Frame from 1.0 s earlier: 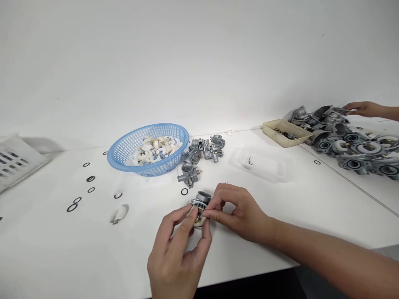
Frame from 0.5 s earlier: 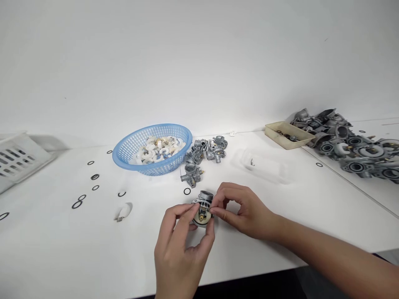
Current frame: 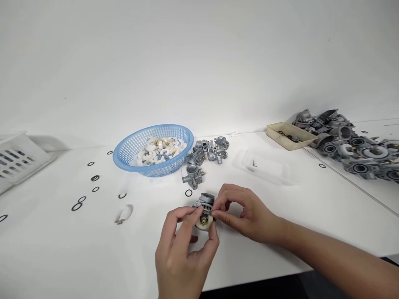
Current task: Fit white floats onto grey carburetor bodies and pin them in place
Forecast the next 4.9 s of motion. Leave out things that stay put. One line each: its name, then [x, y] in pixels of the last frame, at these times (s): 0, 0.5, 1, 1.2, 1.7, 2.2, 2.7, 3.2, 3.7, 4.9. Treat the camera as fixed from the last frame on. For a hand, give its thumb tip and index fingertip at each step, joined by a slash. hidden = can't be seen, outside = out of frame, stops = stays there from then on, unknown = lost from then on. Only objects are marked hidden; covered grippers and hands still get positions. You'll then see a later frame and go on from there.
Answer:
left hand: [203, 222]/[204, 210] [207, 220]/[205, 208] [208, 219]/[204, 208] [206, 219]/[202, 206] [207, 219]/[203, 206] [206, 216]/[202, 207] [201, 211]/[202, 205] [202, 211]/[202, 207] [201, 210]/[204, 211] [198, 213]/[201, 211]
right hand: [213, 214]/[215, 216] [213, 212]/[216, 214] [212, 210]/[214, 212] [211, 208]/[213, 211] [209, 207]/[211, 210] [210, 209]/[213, 211] [212, 209]/[214, 211] [210, 209]/[213, 211] [210, 208]/[213, 211] [210, 210]/[210, 208]

